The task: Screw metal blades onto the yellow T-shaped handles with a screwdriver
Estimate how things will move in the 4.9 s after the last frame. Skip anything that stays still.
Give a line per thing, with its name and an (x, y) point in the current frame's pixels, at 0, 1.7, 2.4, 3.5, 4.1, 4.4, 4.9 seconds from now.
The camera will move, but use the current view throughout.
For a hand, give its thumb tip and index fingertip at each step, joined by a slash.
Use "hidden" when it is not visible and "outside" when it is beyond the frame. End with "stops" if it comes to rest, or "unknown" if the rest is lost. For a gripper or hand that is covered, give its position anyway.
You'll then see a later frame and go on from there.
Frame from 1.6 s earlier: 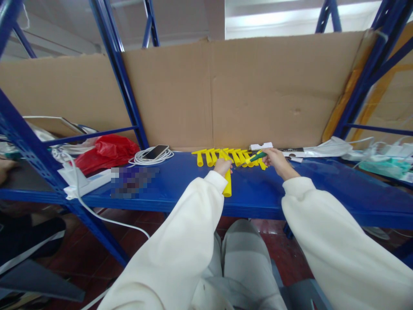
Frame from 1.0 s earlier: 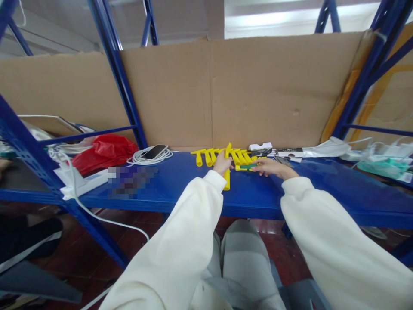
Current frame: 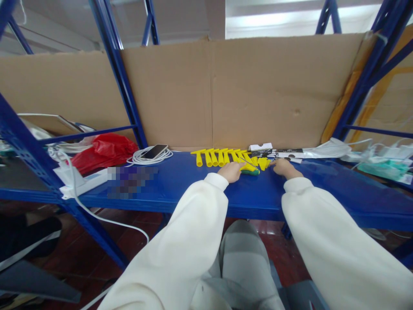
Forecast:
left hand: (239, 171)/(246, 164) (238, 172)/(245, 166) (238, 169)/(244, 163) (238, 165)/(244, 156) (235, 170)/(250, 159) (236, 170)/(248, 158) (245, 163)/(241, 145)
right hand: (274, 168)/(267, 166) (265, 168)/(261, 169) (247, 165)/(249, 167) (247, 163)/(249, 157) (249, 160)/(251, 155) (253, 155)/(251, 153) (280, 167)/(279, 165)

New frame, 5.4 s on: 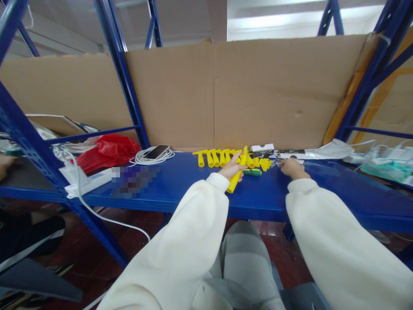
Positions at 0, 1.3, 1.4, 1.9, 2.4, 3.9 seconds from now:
right hand: (282, 168)/(276, 166) (259, 158)/(261, 159) (254, 157)/(258, 159) (250, 158)/(255, 160) (249, 158)/(254, 160) (248, 165)/(251, 163)

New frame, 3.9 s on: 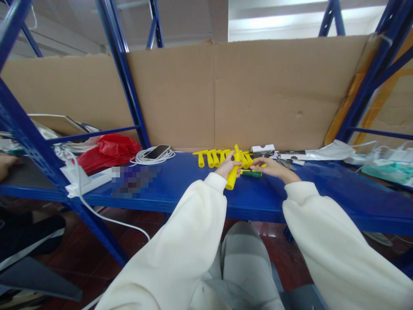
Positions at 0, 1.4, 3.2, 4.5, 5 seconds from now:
green and yellow screwdriver: (252, 174) (259, 154) stops
left hand: (243, 164)/(236, 150) (236, 168)/(228, 156) stops
right hand: (248, 165)/(252, 164) (262, 145)/(266, 151) (259, 148)/(265, 152) (266, 139)/(267, 149) (266, 139)/(269, 150)

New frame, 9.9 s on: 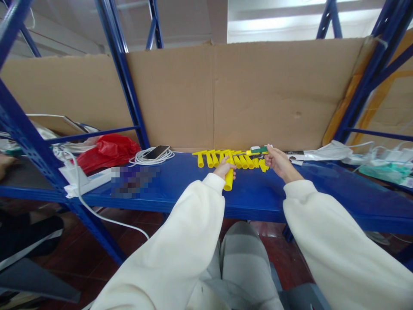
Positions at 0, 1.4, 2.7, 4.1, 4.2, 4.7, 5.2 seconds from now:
right hand: (263, 141)/(268, 151) (262, 142)/(265, 150) (263, 140)/(267, 151) (263, 141)/(266, 152) (263, 141)/(266, 151) (265, 143)/(266, 150) (259, 151)/(261, 156)

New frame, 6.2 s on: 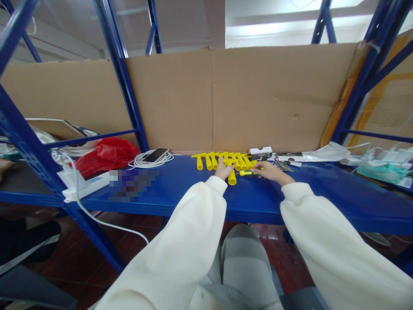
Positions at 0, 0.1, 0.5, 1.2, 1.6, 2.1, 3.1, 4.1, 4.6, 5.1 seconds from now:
black and white packaging card: hidden hidden hidden hidden hidden (256, 152) (255, 152) (255, 150) (239, 151) (230, 153)
left hand: (236, 166)/(223, 154) (236, 166)/(224, 154) (234, 167)/(225, 155) (228, 164)/(228, 155) (232, 164)/(238, 163) (233, 164)/(240, 164) (234, 164)/(241, 164) (234, 164)/(241, 164) (232, 156)/(229, 151) (223, 156)/(226, 155)
right hand: (247, 173)/(254, 171) (247, 173)/(254, 171) (248, 172)/(256, 172) (256, 168)/(258, 172) (263, 162)/(261, 163) (261, 154)/(256, 143) (256, 157)/(251, 147) (258, 153)/(259, 144) (247, 151)/(243, 144) (243, 151)/(241, 150)

